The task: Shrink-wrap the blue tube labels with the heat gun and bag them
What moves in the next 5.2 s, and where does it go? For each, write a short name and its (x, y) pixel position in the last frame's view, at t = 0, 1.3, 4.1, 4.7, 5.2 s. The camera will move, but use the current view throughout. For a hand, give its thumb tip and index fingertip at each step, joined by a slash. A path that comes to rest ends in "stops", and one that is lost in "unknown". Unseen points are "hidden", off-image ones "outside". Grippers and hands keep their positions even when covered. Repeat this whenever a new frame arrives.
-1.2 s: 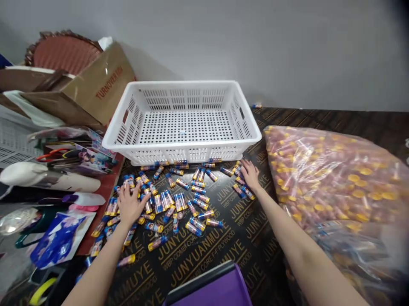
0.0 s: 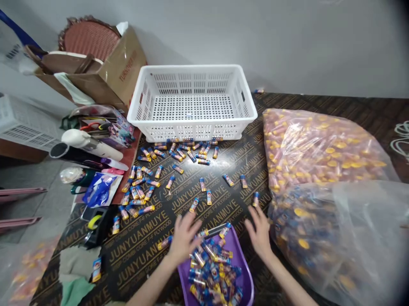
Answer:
purple dustpan: (215, 272) (215, 272) (234, 280) (203, 247) (203, 247)
bunch of blue tubes with yellow caps: (213, 270) (213, 280) hidden hidden hidden
left hand: (195, 237)/(197, 222) (213, 254)/(217, 239) (154, 254)/(156, 246) (134, 208)/(122, 207) (151, 220)/(147, 214)
right hand: (247, 225)/(248, 211) (223, 286)/(212, 269) (275, 283)/(268, 257) (232, 229)/(237, 217) (209, 140)/(218, 135)

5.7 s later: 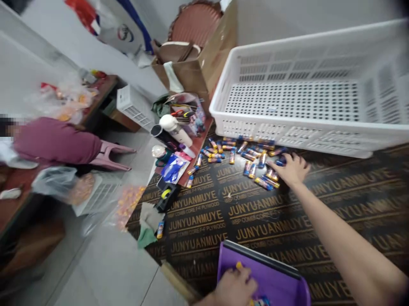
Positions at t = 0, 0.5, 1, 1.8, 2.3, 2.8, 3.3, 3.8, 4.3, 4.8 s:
bunch of blue tubes with yellow caps: (249, 158) (249, 158) (249, 158) (245, 162) (251, 234) (240, 264) stops
left hand: (241, 282)/(243, 276) (165, 229)/(162, 228) (223, 249)/(225, 239) (239, 162)/(237, 149) (247, 232)/(255, 220) (228, 225)/(235, 214) (196, 178)/(200, 169) (203, 161)/(203, 157) (189, 202)/(195, 197) (223, 179)/(223, 171)
right hand: (271, 162)/(282, 156) (251, 236)/(253, 223) (257, 304)/(248, 286) (257, 157)/(262, 151) (262, 257)/(264, 237) (277, 278)/(283, 264) (260, 154)/(254, 150) (238, 151)/(239, 144) (234, 151)/(234, 148) (288, 233)/(291, 234)

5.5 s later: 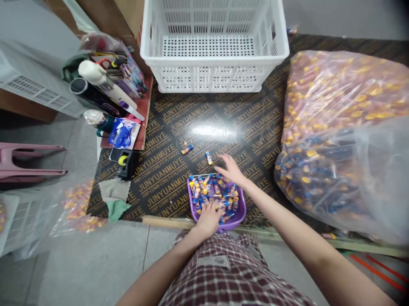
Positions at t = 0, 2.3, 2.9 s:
purple dustpan: (217, 201) hidden outside
clear bag of blue tubes: (339, 178) (339, 178) (340, 191)
bunch of blue tubes with yellow caps: (214, 196) hidden outside
left hand: (217, 224)/(224, 211) (253, 143)/(255, 138) outside/(406, 186)

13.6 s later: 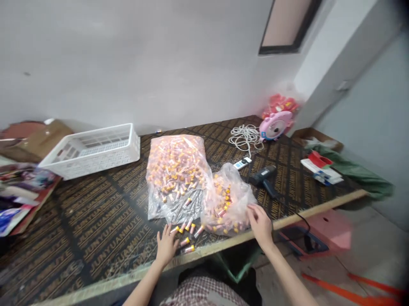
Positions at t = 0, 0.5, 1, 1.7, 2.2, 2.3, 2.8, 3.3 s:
small clear bag of pink tubes: (227, 202) (226, 201) (226, 201) (227, 198) (236, 191) (235, 189) (239, 192) (234, 192)
left hand: (176, 239)/(178, 231) (160, 199)/(161, 196) (161, 187)/(162, 186) (219, 197)/(223, 189) (203, 188)/(203, 187) (202, 194)/(203, 193) (213, 197)/(212, 191) (201, 209)/(203, 208)
right hand: (251, 211)/(246, 207) (197, 174)/(200, 167) (203, 170)/(204, 165) (241, 195)/(246, 184) (275, 169)/(274, 169) (254, 173)/(255, 166) (224, 185)/(223, 188) (195, 196)/(192, 198)

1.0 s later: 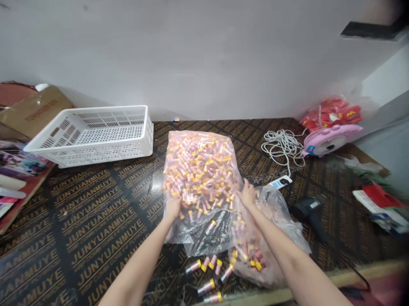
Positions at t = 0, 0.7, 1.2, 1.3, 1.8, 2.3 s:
small clear bag of pink tubes: (265, 238) (267, 236) (278, 227) (284, 230) (285, 230) (279, 230)
left hand: (179, 202)/(180, 201) (264, 241)/(270, 229) (236, 216)/(234, 213) (233, 223)/(233, 220) (249, 231)/(247, 220) (236, 250)/(235, 246)
right hand: (236, 189)/(238, 182) (291, 238)/(297, 222) (355, 218)/(348, 214) (324, 219)/(325, 207) (273, 224)/(269, 226) (243, 248)/(239, 251)

